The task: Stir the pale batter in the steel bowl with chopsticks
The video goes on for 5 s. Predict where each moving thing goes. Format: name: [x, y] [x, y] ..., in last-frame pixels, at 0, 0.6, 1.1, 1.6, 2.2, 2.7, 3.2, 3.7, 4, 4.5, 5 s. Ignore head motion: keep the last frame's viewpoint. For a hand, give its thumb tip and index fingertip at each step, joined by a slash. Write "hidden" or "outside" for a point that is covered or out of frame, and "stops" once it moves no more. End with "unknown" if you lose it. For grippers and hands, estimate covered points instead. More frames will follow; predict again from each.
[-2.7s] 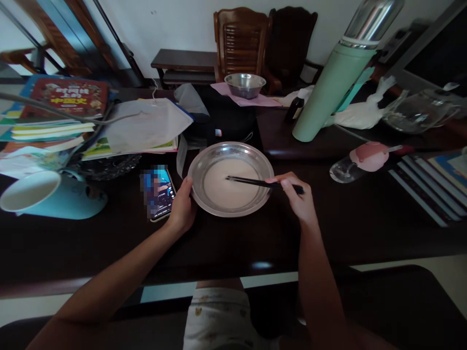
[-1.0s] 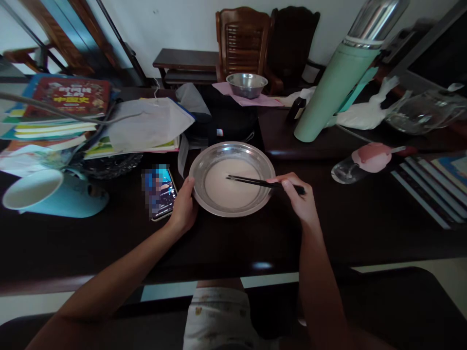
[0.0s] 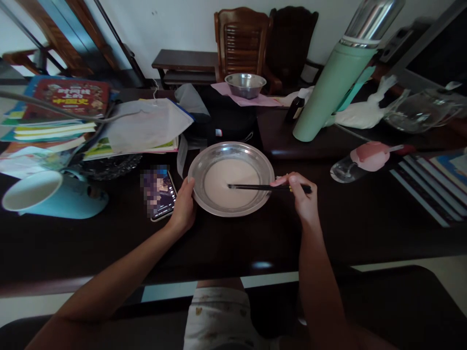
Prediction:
right hand: [289, 174]/[271, 184] [276, 182]/[265, 186] [285, 177]/[271, 183] [289, 176]/[272, 185] [278, 181]/[265, 189] [279, 180]/[267, 186] [286, 176]/[271, 183] [291, 175]/[274, 184] [279, 179]/[267, 186] [286, 175]/[271, 183] [289, 175]/[272, 186]

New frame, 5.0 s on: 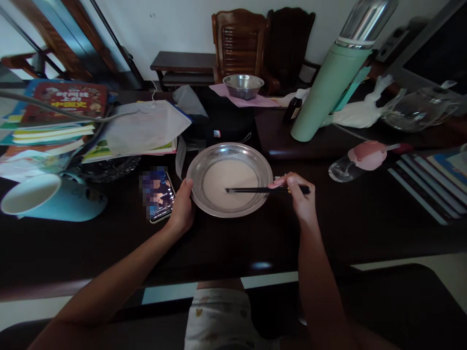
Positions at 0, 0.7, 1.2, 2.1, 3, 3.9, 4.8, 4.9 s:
pair of black chopsticks: [268, 191] [262, 183] [267, 187] [263, 192] [260, 192] [258, 188] [260, 185] [265, 187]
right hand: [286, 175]/[270, 187] [277, 179]/[266, 186] [284, 176]/[269, 186] [281, 178]/[265, 191] [278, 180]/[264, 189] [274, 182]/[261, 189] [274, 182]/[263, 188] [282, 176]/[267, 186]

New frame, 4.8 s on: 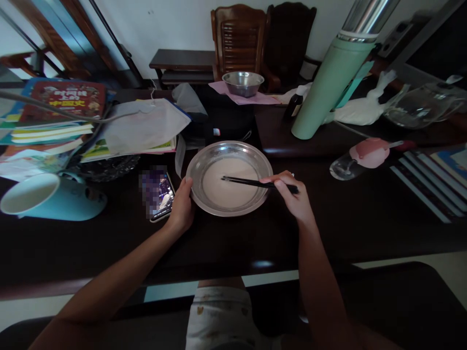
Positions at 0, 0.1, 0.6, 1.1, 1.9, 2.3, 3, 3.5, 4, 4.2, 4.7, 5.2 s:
pair of black chopsticks: [260, 184] [265, 186] [264, 189] [257, 188] [258, 185] [261, 188] [269, 184] [267, 188] [261, 190] [266, 183] [273, 187] [262, 190]
right hand: [274, 180]/[263, 186] [282, 175]/[267, 185] [282, 175]/[266, 188] [274, 181]/[262, 189] [276, 180]/[263, 186] [280, 179]/[266, 187] [287, 173]/[270, 184] [288, 174]/[271, 185] [283, 176]/[268, 186] [287, 172]/[271, 182] [300, 168]/[279, 180] [283, 175]/[270, 189]

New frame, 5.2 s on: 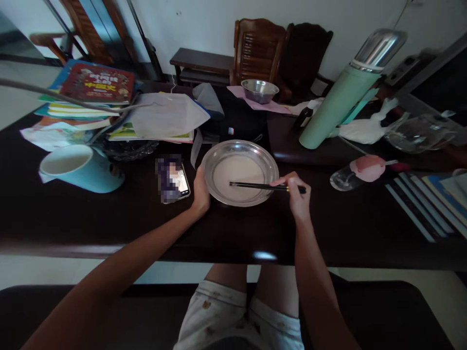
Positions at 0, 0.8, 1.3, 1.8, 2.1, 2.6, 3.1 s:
pair of black chopsticks: [268, 187] [263, 183] [264, 174] [266, 174] [272, 182] [263, 181] [267, 175]
right hand: [289, 175]/[274, 187] [280, 172]/[267, 182] [282, 165]/[271, 176] [282, 169]/[270, 178] [291, 166]/[275, 179] [283, 170]/[269, 180] [284, 168]/[269, 177]

